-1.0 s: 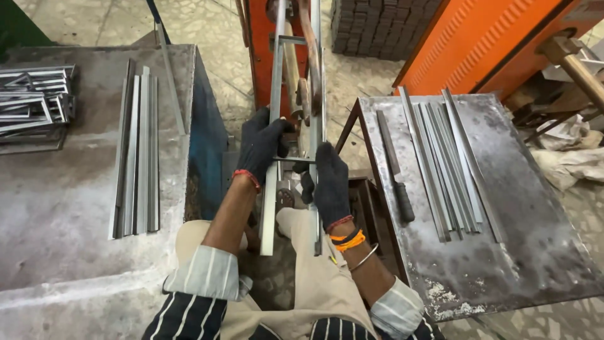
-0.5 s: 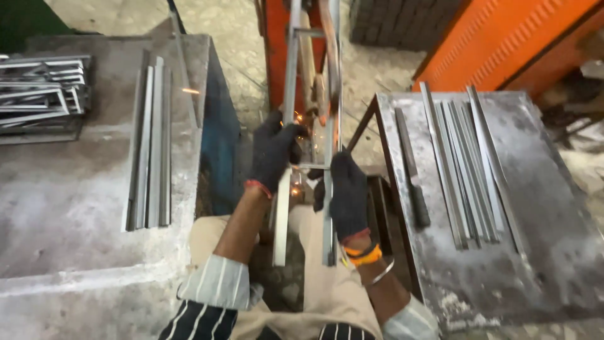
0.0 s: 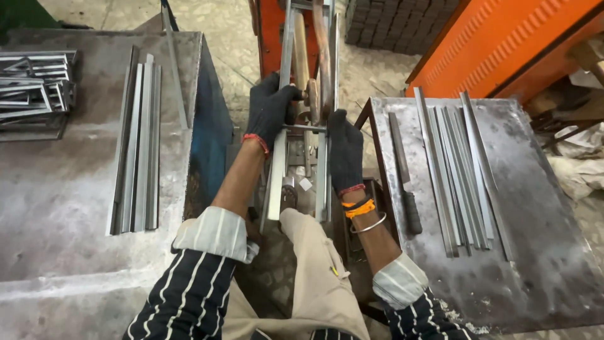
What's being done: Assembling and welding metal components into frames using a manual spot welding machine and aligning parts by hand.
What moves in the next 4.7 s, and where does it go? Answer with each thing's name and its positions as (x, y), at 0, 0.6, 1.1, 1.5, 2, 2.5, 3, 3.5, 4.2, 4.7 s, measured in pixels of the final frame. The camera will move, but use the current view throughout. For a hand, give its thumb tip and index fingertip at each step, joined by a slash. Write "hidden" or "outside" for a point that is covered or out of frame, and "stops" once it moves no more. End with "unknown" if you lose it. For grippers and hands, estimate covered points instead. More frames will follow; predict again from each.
ladder-shaped metal frame: (306, 80) (301, 102) (288, 172) (284, 189) (275, 192) (103, 247) outside hidden hidden hidden
flat metal plate with thin rod handle: hidden hidden hidden hidden hidden outside outside (398, 207) (449, 181) (449, 181)
long hand file with dark handle: (404, 174) (404, 174) (404, 174) (404, 174) (404, 174) (404, 174) (404, 174) (404, 174) (403, 171) (370, 141)
left hand: (296, 89)/(297, 87) (291, 110)/(295, 108) (268, 189)/(275, 179) (261, 207)/(266, 182) (260, 215)/(264, 191) (120, 255)/(114, 258) outside (223, 209)/(224, 198) (271, 164)/(274, 158) (311, 80)/(313, 73)
right hand: (340, 112)/(332, 138) (330, 161)/(327, 148) (306, 230)/(297, 212) (294, 257)/(292, 230) (288, 242)/(282, 227) (191, 290)/(217, 285) (212, 290)/(215, 302) (381, 206)/(384, 194) (398, 201)/(410, 195) (352, 188)/(353, 168)

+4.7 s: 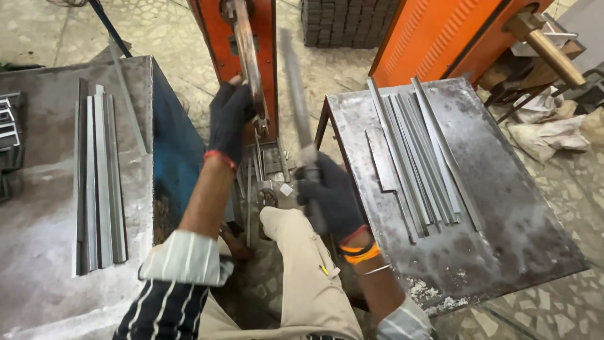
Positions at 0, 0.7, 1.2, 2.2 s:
long hand file with dark handle: (304, 137) (265, 165) (268, 160) (260, 150)
left hand: (245, 85)/(248, 79) (264, 95)/(276, 99) (269, 93)/(280, 100) (262, 85)/(274, 90)
right hand: (300, 186)/(300, 166) (264, 208)/(265, 213) (268, 201)/(272, 213) (262, 191)/(257, 191)

